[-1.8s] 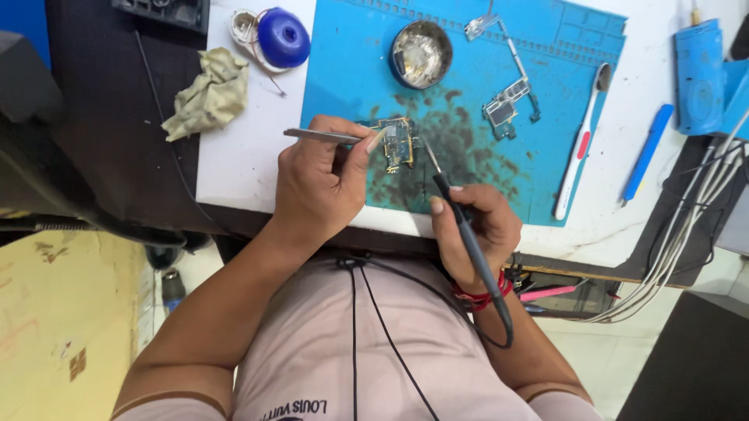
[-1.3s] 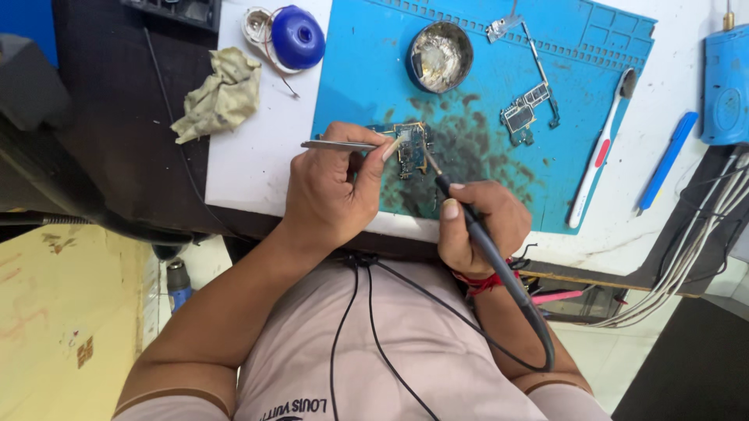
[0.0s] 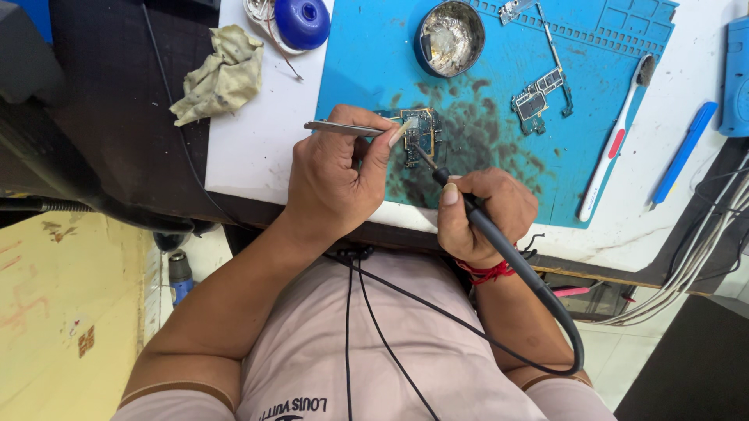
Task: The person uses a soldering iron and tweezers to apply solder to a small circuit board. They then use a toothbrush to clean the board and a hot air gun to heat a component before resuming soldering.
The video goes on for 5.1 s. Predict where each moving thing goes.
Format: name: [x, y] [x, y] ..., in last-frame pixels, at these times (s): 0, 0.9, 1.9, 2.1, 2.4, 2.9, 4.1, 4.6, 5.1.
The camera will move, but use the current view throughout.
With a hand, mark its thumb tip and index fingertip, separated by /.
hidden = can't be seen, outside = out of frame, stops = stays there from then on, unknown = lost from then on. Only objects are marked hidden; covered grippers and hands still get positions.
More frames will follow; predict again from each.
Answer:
metal tweezers: [350, 130] [292, 142] [289, 132] [286, 137] [282, 142] [305, 137] [326, 149] stops
grey and black soldering iron: [482, 222] [445, 176] [436, 183] [428, 182] [429, 183] [480, 194] [476, 206] stops
L-shaped green circuit board: [418, 133] [417, 135] [400, 150] [397, 147] [396, 148] [404, 148] stops
round flux tin: [451, 39] [451, 39] [451, 39] [451, 39] [464, 31] [469, 37] stops
left hand: [396, 130]/[381, 124] [351, 135]/[332, 124] [346, 130]/[328, 119] [345, 134]/[326, 121] [342, 136]/[323, 123] [359, 137]/[343, 129] [372, 144]/[357, 141] stops
right hand: [453, 181]/[463, 188] [427, 175]/[438, 122] [423, 173]/[423, 137] [418, 169]/[413, 139] [414, 173]/[413, 140] [452, 178]/[495, 140] [444, 169]/[451, 172] stops

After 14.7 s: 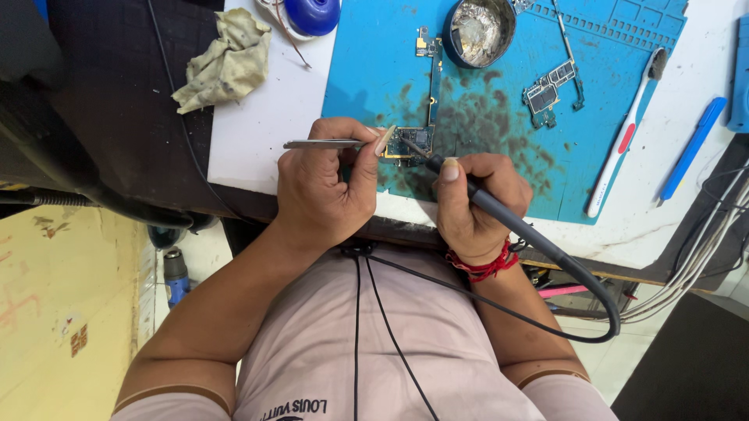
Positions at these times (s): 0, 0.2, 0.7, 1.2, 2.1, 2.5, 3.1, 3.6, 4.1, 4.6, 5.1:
metal tweezers: [334, 144] [333, 143] [334, 143] [333, 143] [332, 142] [333, 142] [332, 142] [312, 132] [312, 134] [329, 135] [331, 140]
grey and black soldering iron: [487, 201] [488, 202] [487, 201] [485, 202] [486, 201] [484, 201] [489, 202] [438, 186] [451, 193] [463, 209] [459, 211]
round flux tin: [480, 30] [480, 30] [480, 30] [480, 30] [480, 30] [480, 30] [480, 30] [480, 30] [500, 24] stops
left hand: [380, 137]/[365, 134] [377, 138]/[365, 133] [377, 138]/[365, 134] [379, 137]/[365, 133] [378, 137]/[363, 134] [379, 138]/[365, 134] [377, 139]/[362, 133] [366, 129]/[351, 123] [367, 127]/[350, 122] [377, 129]/[365, 126] [377, 134]/[363, 127]
right hand: [452, 158]/[458, 172] [453, 156]/[459, 170] [449, 157]/[458, 169] [450, 158]/[458, 172] [449, 157]/[459, 169] [450, 157]/[458, 171] [456, 159]/[462, 170] [430, 168]/[413, 127] [406, 161]/[436, 121] [433, 171]/[453, 173] [420, 167]/[441, 170]

